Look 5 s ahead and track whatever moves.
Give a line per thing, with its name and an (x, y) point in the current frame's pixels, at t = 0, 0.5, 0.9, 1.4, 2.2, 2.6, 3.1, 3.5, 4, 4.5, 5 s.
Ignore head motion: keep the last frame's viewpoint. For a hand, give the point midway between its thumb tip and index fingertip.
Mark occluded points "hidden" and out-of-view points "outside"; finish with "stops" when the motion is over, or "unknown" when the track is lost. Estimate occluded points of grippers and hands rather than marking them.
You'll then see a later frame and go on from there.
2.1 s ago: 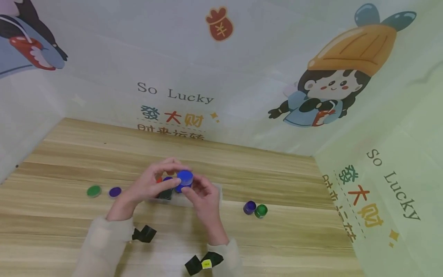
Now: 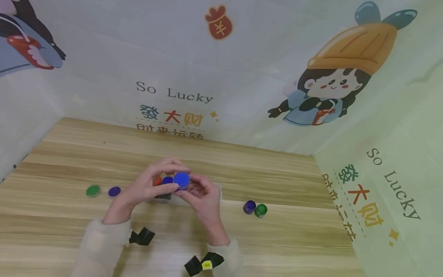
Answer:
bright blue lid: (181, 179) (181, 179) (180, 180) (180, 181) (182, 179) (180, 180) (179, 180) (179, 180) (180, 178) (172, 172) (140, 168)
bright blue paint pot: (183, 186) (182, 187) (181, 188) (181, 188) (181, 188) (181, 188) (181, 186) (182, 188) (183, 185) (185, 182) (206, 184)
left hand: (182, 176) (182, 177) (181, 180) (180, 179) (181, 178) (181, 179) (179, 181) (181, 178) (180, 178) (174, 171) (144, 166)
right hand: (179, 180) (178, 181) (178, 182) (178, 182) (178, 182) (178, 183) (177, 182) (177, 183) (178, 181) (182, 180) (202, 183)

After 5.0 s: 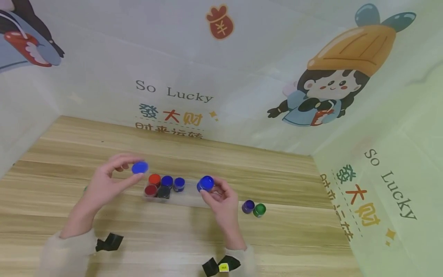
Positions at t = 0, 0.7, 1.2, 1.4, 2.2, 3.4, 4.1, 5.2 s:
bright blue lid: (140, 167) (87, 180) (78, 192) (74, 194) (77, 206) stops
bright blue paint pot: (206, 184) (270, 203) (274, 215) stops
left hand: (143, 165) (95, 178) (87, 188) (85, 192) (86, 201) (145, 180) (151, 183) (154, 177)
right hand: (201, 183) (260, 199) (265, 210) (263, 211) (263, 212) (211, 187) (178, 182) (181, 180)

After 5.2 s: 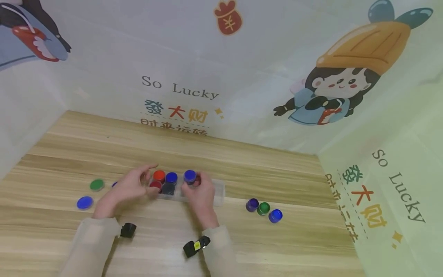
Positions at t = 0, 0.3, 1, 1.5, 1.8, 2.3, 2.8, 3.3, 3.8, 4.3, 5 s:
dark blue lid: (190, 175) (196, 170) (196, 171) (196, 171) (193, 174) (192, 174) (191, 175) (191, 176) (191, 176) (190, 177) (184, 169)
left hand: (158, 174) (173, 164) (195, 169) (194, 170) (192, 174) (192, 174) (191, 174) (192, 173) (191, 174) (190, 175) (185, 169)

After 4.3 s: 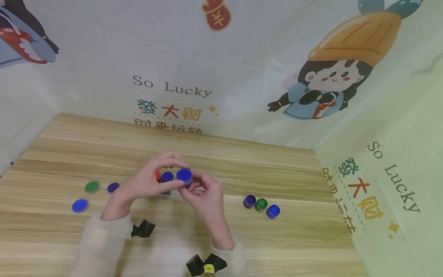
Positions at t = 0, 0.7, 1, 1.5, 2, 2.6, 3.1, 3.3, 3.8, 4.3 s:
dark blue lid: (184, 175) (178, 168) (163, 167) (114, 174) (101, 202) (102, 214) stops
dark blue paint pot: (187, 184) (190, 179) (200, 180) (232, 194) (249, 215) (246, 223) stops
left hand: (184, 174) (178, 168) (164, 167) (120, 175) (106, 200) (108, 210) (106, 212) (107, 211) (114, 192) (146, 179)
right hand: (181, 178) (186, 179) (195, 180) (224, 193) (239, 212) (237, 220) (237, 221) (237, 221) (234, 208) (199, 189)

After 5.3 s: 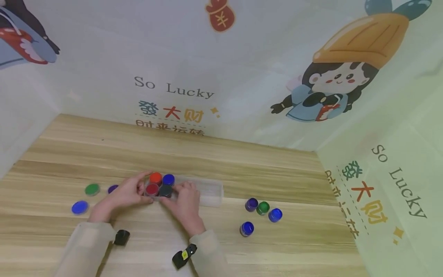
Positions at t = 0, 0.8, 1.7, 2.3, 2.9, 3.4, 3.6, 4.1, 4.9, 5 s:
black lid: (165, 190) (165, 190) (181, 177) (191, 173) (188, 176) stops
black paint pot: (166, 195) (166, 196) (183, 184) (193, 182) (191, 185) (190, 185) stops
left hand: (153, 182) (153, 182) (166, 168) (188, 167) (186, 177) (188, 177) (188, 176) stops
right hand: (165, 189) (164, 188) (178, 179) (188, 177) (184, 179) stops

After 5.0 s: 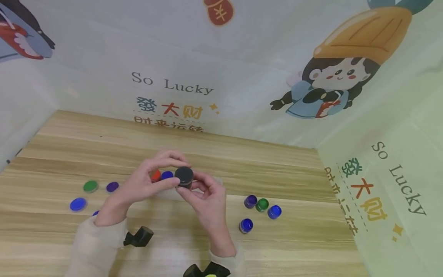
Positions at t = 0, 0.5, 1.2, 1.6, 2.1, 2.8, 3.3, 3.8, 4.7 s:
black lid: (183, 175) (185, 174) (183, 175) (182, 176) (182, 177) (184, 174) (169, 168) (125, 168) (63, 206)
black paint pot: (186, 184) (187, 183) (185, 185) (184, 186) (187, 186) (178, 183) (194, 182) (224, 192) (273, 223)
left hand: (183, 172) (185, 174) (185, 173) (184, 176) (184, 179) (185, 176) (171, 167) (131, 168) (72, 197)
right hand: (180, 178) (181, 178) (180, 179) (178, 179) (179, 181) (179, 181) (189, 181) (217, 189) (262, 218)

